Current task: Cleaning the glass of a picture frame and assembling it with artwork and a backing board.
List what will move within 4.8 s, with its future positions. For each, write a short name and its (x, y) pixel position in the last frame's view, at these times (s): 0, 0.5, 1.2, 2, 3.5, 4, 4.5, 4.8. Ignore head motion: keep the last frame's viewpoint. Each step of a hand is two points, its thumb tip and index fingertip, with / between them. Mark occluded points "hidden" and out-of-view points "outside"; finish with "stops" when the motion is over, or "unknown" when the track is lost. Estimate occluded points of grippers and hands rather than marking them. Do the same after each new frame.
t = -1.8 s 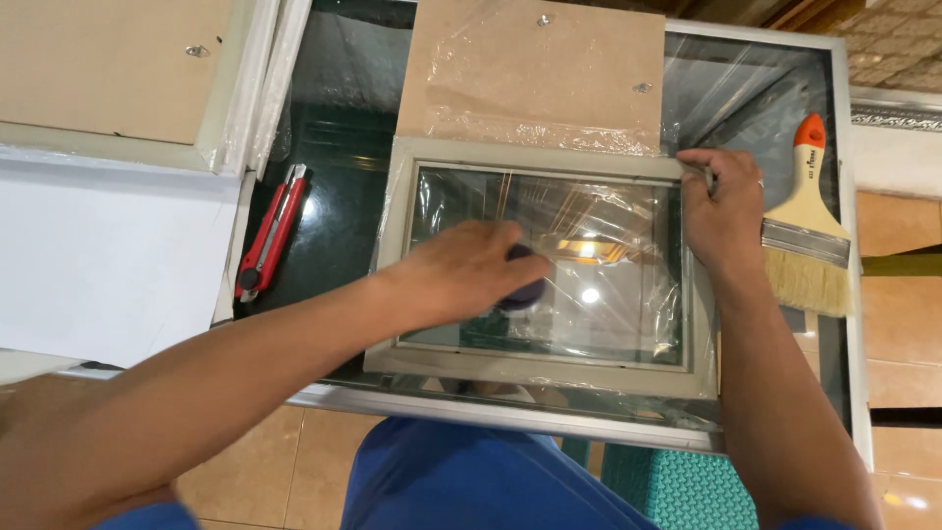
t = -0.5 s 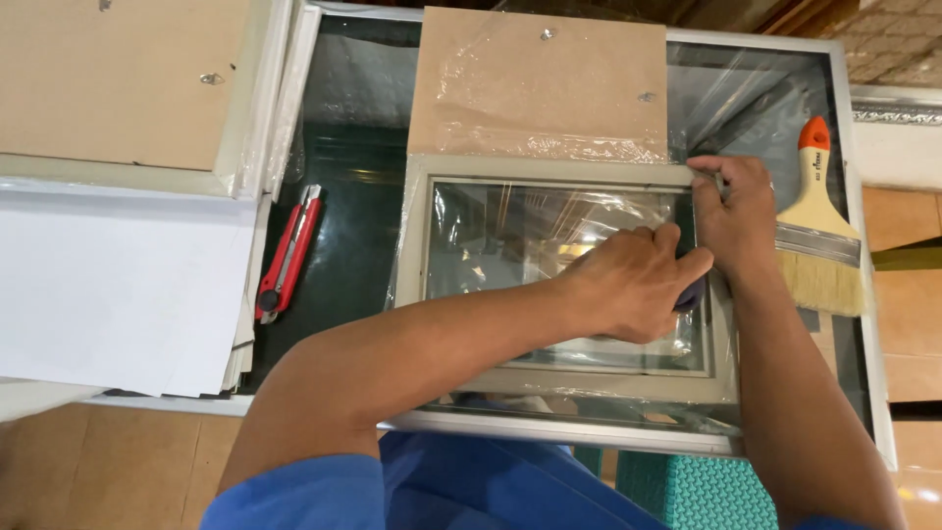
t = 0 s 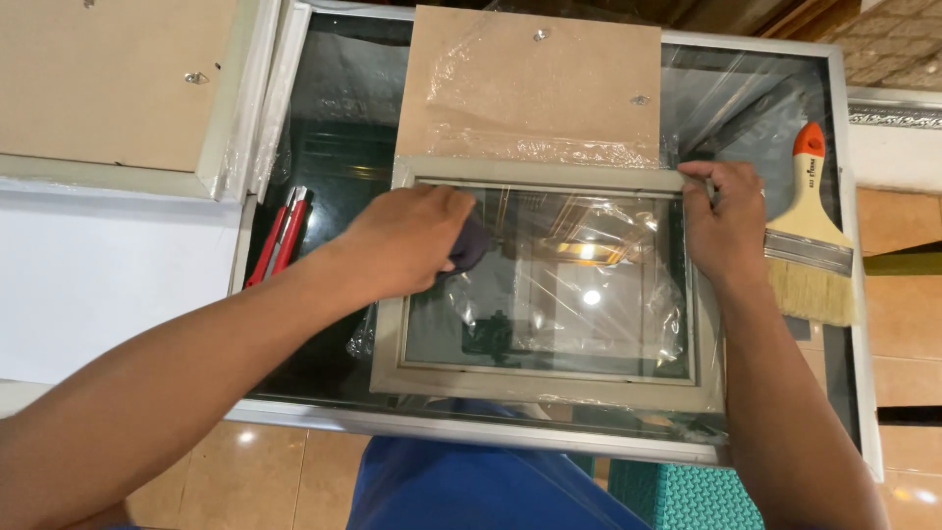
dark purple cloth: (467, 244) (668, 240) (632, 245) (481, 237) (646, 277) (551, 275) (593, 298) (448, 289)
left hand: (438, 265)/(449, 213) (638, 243)/(640, 208) (612, 239)/(617, 213) (466, 258)/(457, 215) (623, 272)/(624, 244) (518, 289)/(534, 246) (566, 303)/(581, 261) (434, 319)/(430, 262)
right hand: (692, 192)/(684, 173) (701, 189)/(687, 172) (705, 184)/(683, 173) (711, 178)/(687, 173) (728, 169)/(688, 174) stops

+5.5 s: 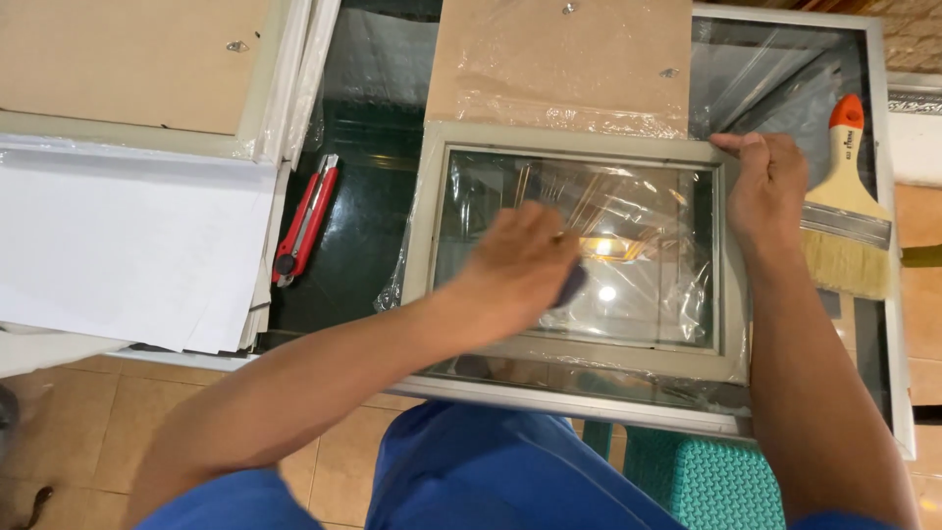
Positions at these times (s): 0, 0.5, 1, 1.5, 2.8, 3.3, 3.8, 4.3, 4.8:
dark purple cloth: (570, 283) (618, 272) (575, 273) (619, 257) (718, 194) (703, 311) (493, 284) (673, 271) (590, 261)
left hand: (544, 285)/(565, 246) (585, 269)/(603, 237) (540, 306)/(556, 244) (586, 281)/(597, 233) (676, 214)/(696, 161) (677, 296)/(691, 274) (477, 312)/(484, 251) (634, 292)/(671, 220) (553, 286)/(579, 224)
right hand: (754, 141)/(715, 144) (749, 139)/(716, 143) (750, 141)/(714, 142) (749, 143)/(716, 143) (772, 136)/(726, 148) (743, 140)/(722, 146) (735, 144)/(714, 146) (743, 141)/(718, 144) (746, 136)/(719, 139)

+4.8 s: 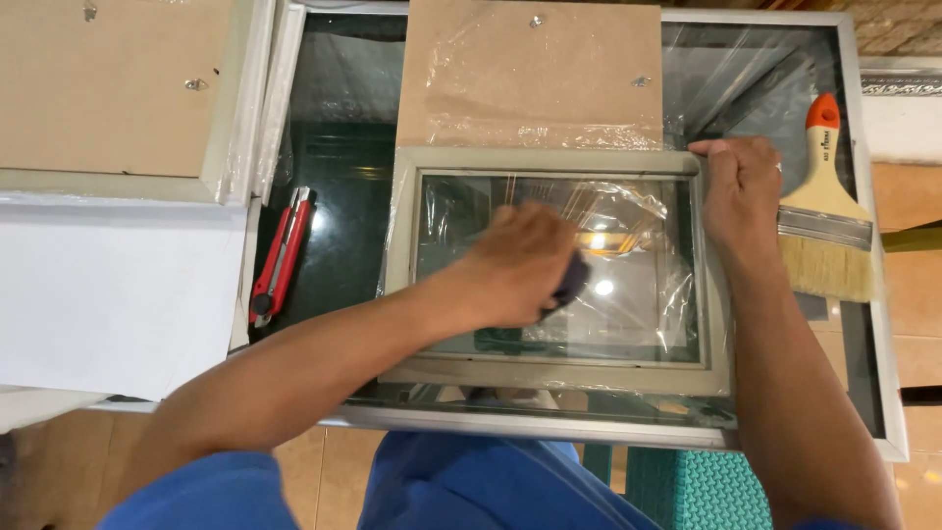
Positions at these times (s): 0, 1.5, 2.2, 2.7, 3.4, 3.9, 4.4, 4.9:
dark purple cloth: (570, 280) (442, 232) (631, 233) (500, 216) (656, 222) (448, 232) (620, 250) (575, 255)
left hand: (535, 306)/(557, 243) (432, 254)/(423, 200) (595, 263)/(613, 194) (494, 247)/(482, 161) (413, 142)/(408, 147) (418, 148)/(407, 154) stops
right hand: (718, 148)/(692, 151) (717, 148)/(689, 152) (728, 151)/(697, 156) (626, 194)/(631, 141) (665, 256)/(664, 182) (459, 247)/(446, 193) (620, 276)/(616, 210) (584, 279)/(570, 223)

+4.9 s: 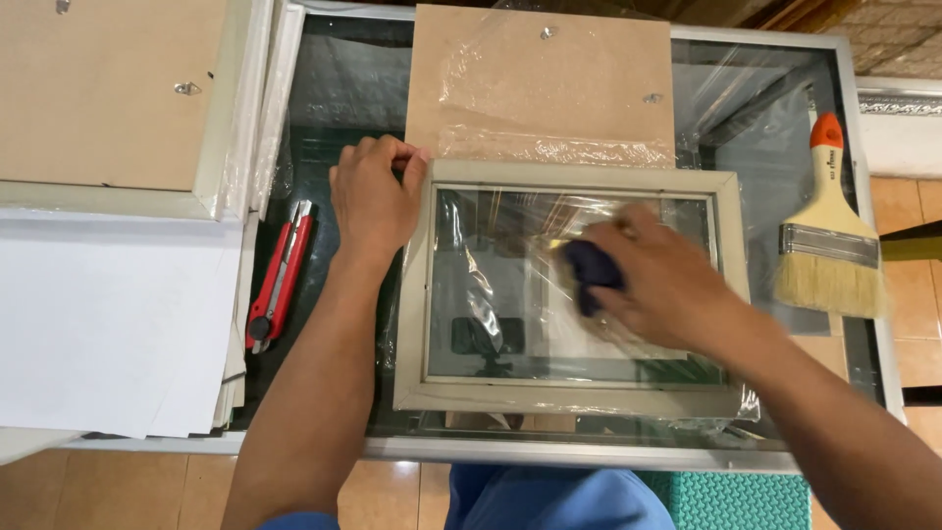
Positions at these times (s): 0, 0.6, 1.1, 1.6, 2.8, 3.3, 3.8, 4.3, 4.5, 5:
dark purple cloth: (592, 272) (439, 236) (705, 350) (452, 305) (680, 273) (506, 244) (535, 251) (443, 320) (443, 341) (555, 221)
right hand: (601, 296)/(586, 240) (450, 253)/(437, 200) (719, 382)/(694, 321) (481, 331)/(440, 277) (684, 298)/(681, 243) (520, 266)/(498, 213) (534, 273)/(532, 220) (445, 331)/(461, 293) (432, 349)/(470, 321) (548, 224)/(602, 199)

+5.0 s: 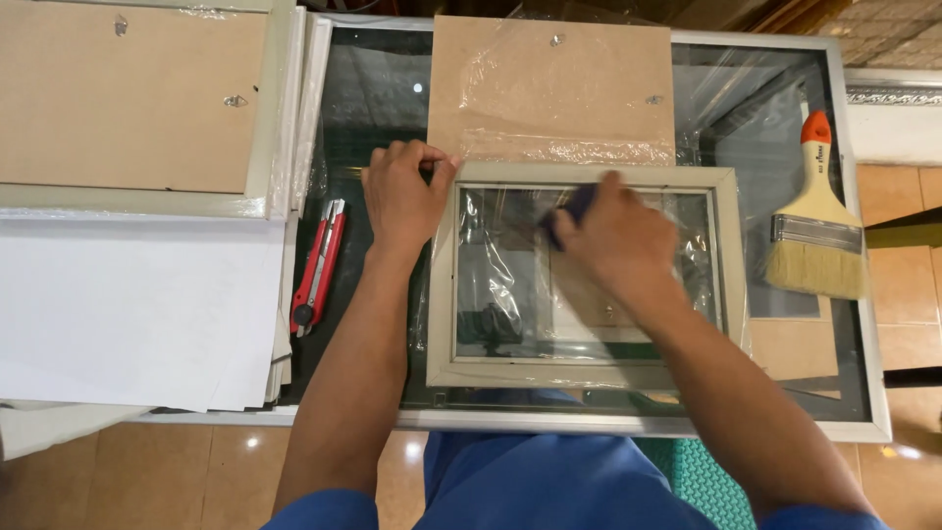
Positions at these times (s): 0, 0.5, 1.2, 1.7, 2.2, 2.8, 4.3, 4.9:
dark purple cloth: (568, 216) (693, 314) (680, 335) (462, 296) (614, 292) (692, 266) (693, 221) (496, 296)
right hand: (562, 220)/(612, 195) (698, 331)/(689, 285) (687, 367)/(665, 319) (487, 324)/(456, 289) (619, 318)/(595, 270) (693, 283)/(686, 233) (709, 246)/(697, 199) (497, 327)/(481, 284)

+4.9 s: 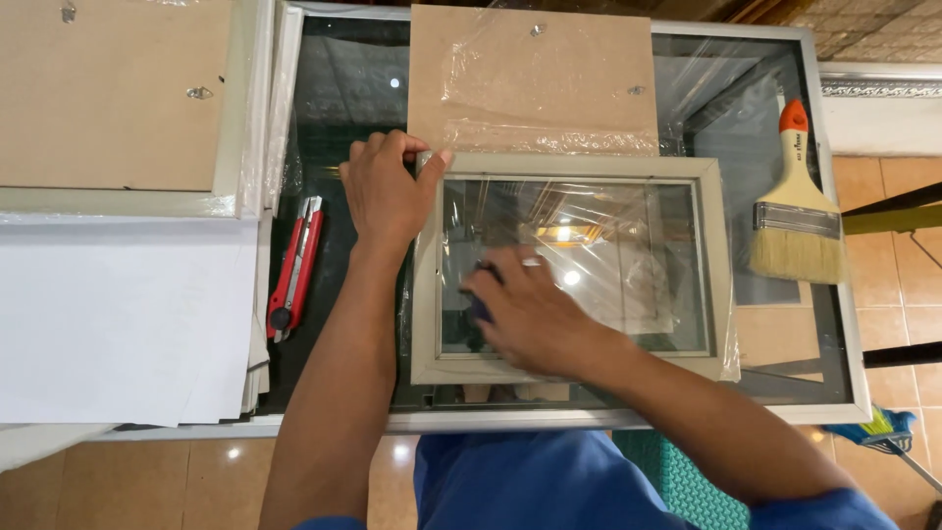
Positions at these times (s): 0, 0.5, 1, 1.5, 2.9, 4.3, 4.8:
dark purple cloth: (483, 293) (679, 303) (506, 303) (559, 301) (659, 266) (449, 283) (578, 253)
right hand: (484, 324)/(467, 280) (709, 339)/(670, 303) (524, 338)/(490, 298) (562, 330)/(536, 293) (655, 281)/(650, 241) (470, 300)/(438, 302) (569, 261)/(598, 222)

